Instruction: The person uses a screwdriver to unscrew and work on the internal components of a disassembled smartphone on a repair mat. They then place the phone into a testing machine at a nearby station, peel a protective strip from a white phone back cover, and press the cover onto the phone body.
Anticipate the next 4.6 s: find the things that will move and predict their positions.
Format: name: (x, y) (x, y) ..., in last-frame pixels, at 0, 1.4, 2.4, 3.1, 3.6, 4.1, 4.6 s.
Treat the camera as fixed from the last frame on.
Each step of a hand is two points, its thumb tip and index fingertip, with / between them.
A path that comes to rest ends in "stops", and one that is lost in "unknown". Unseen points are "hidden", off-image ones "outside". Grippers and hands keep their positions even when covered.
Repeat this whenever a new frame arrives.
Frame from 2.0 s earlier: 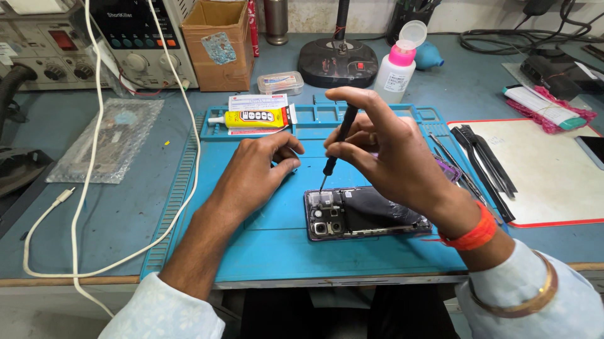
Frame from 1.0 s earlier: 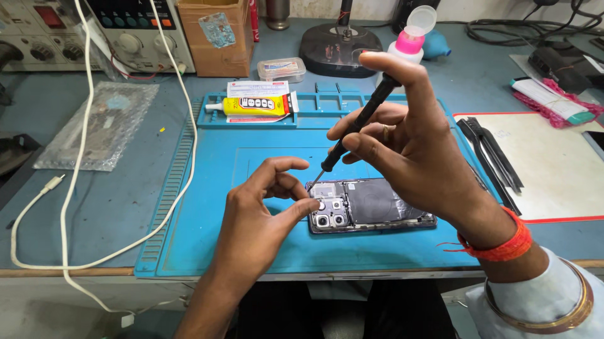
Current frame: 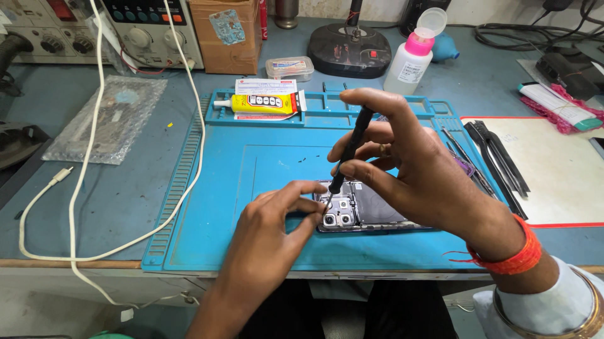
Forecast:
black precision screwdriver: (352, 148) (337, 158) (333, 159) (329, 160) (323, 160) (384, 129) (397, 125)
left hand: (320, 215)/(323, 185) (298, 205)/(302, 182) (299, 204)/(302, 184) (297, 208)/(302, 195) (298, 207)/(303, 198) (300, 168)/(296, 151) (311, 166)/(305, 163)
right hand: (345, 171)/(348, 99) (328, 177)/(324, 111) (319, 185)/(311, 113) (315, 185)/(309, 119) (318, 188)/(308, 122) (366, 139)/(407, 72) (375, 130)/(433, 69)

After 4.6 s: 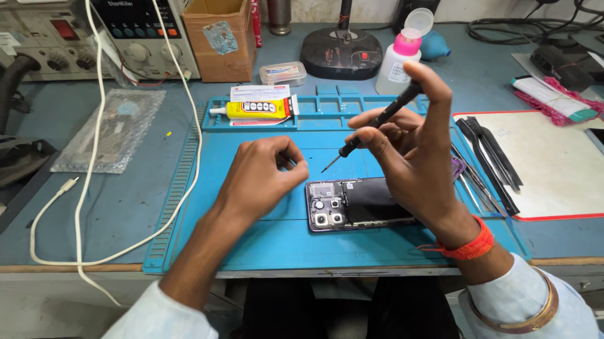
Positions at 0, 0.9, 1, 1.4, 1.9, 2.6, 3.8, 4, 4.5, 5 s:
black precision screwdriver: (377, 123) (361, 136) (353, 139) (338, 147) (327, 150) (335, 145) (332, 146) (335, 142) (326, 149) (352, 138)
left hand: (302, 167)/(297, 164) (318, 192)/(309, 173) (317, 197)/(311, 175) (295, 203)/(311, 180) (293, 203)/(306, 175) (300, 163)/(294, 157) (295, 153)/(287, 150) (302, 151)/(291, 152) (311, 198)/(302, 176) (317, 206)/(311, 184)
right hand: (358, 129)/(408, 68) (351, 154)/(375, 80) (346, 162)/(360, 91) (329, 166)/(334, 102) (319, 172)/(314, 107) (325, 155)/(323, 96) (321, 160)/(316, 102) (319, 160)/(328, 96) (319, 172)/(312, 112) (334, 154)/(363, 80)

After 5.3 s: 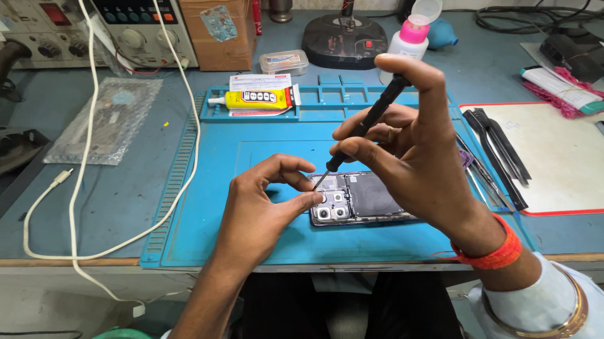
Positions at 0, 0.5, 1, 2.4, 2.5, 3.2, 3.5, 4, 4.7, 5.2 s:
black precision screwdriver: (363, 127) (367, 140) (351, 154) (358, 156) (356, 156) (365, 158) (365, 154) (356, 159) (349, 151) (392, 134)
left hand: (320, 198)/(313, 173) (332, 208)/(335, 181) (317, 217)/(326, 184) (298, 210)/(303, 169) (297, 210)/(303, 170) (298, 211)/(303, 170) (301, 210)/(305, 169) (298, 210)/(302, 171) (310, 202)/(319, 157) (311, 156)/(306, 146)
right hand: (346, 144)/(381, 63) (357, 162)/(373, 84) (344, 178)/(345, 109) (334, 173)/(356, 103) (338, 175)/(352, 108) (343, 172)/(364, 109) (343, 170)/(368, 104) (341, 178)/(347, 113) (340, 168)/(343, 99) (370, 146)/(416, 86)

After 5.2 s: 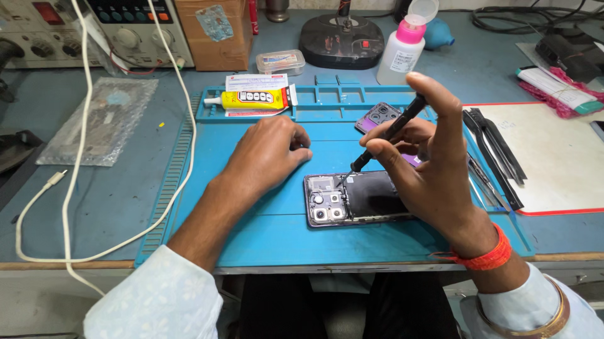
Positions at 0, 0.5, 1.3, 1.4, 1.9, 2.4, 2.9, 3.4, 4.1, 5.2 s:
black precision screwdriver: (389, 134) (408, 133) (411, 139) (415, 142) (397, 162) (382, 171) (374, 165) (367, 173) (375, 173) (362, 178)
left hand: (308, 156)/(303, 146) (319, 146)/(312, 143) (342, 203)/(338, 175) (347, 206)/(342, 177) (348, 227)/(359, 194) (330, 229)/(350, 191) (329, 228)/(344, 195) (329, 223)/(343, 189) (312, 210)/(316, 176) (316, 210)/(320, 174)
right hand: (367, 146)/(412, 85) (390, 139)/(446, 75) (395, 150)/(455, 76) (402, 153)/(467, 79) (383, 177)/(433, 115) (371, 186)/(413, 134) (354, 183)/(397, 115) (367, 184)/(381, 131) (362, 183)/(399, 129) (364, 190)/(380, 142)

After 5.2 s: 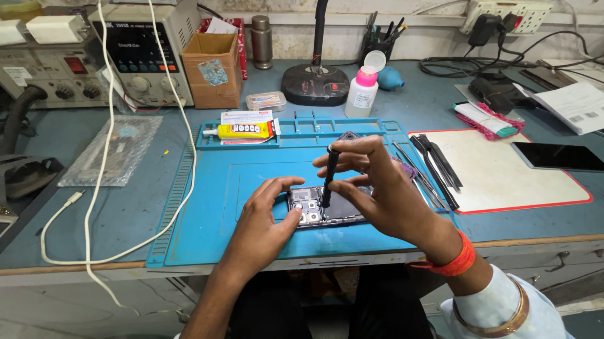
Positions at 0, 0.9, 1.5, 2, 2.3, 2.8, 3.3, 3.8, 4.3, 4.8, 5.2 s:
black precision screwdriver: (329, 177) (331, 175) (325, 174) (329, 173) (322, 176) (328, 172) (331, 172) (340, 170) (472, 146) (480, 163) (469, 163)
left hand: (298, 209)/(300, 181) (298, 210)/(299, 181) (298, 210)/(297, 178) (301, 211)/(300, 181) (302, 212)/(302, 183) (304, 213)/(304, 183) (312, 221)/(306, 179) (313, 227)/(306, 177) (313, 227)/(297, 168) (312, 228)/(301, 181) (313, 230)/(320, 187)
right hand: (332, 187)/(339, 150) (327, 186)/(340, 141) (318, 195)/(333, 145) (329, 191)/(336, 145) (322, 192)/(329, 148) (326, 189)/(338, 143) (329, 191)/(341, 147) (332, 189)/(354, 140) (453, 148)/(466, 139) (499, 182)/(466, 155) (429, 148)/(436, 123)

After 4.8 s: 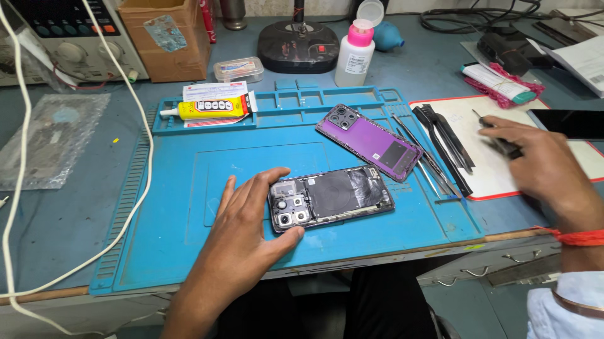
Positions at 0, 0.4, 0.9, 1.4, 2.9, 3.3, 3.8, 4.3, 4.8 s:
black precision screwdriver: (500, 139) (486, 140) stops
opened smartphone body: (331, 199) (331, 199) (331, 199) (331, 199) (329, 214) (325, 196) (345, 218) (355, 232) (366, 240)
purple phone back cover: (369, 142) (369, 142) (373, 121) (320, 197) (329, 203) (325, 189) (346, 211) (356, 224) (367, 234)
left hand: (300, 232)/(284, 173) (301, 234)/(308, 179) (302, 233)/(327, 194) (291, 242)/(277, 179) (289, 238)/(291, 192) (291, 212)/(287, 176) (317, 214)/(323, 189) (338, 232)/(350, 196) (351, 241)/(357, 209)
right hand: (521, 161)/(482, 129) (441, 125)/(450, 92) (378, 133)/(370, 111) (355, 210)/(314, 186) (340, 230)/(317, 187) (348, 201)/(323, 176) (352, 228)/(326, 193) (357, 229)/(342, 197) (361, 240)/(350, 206)

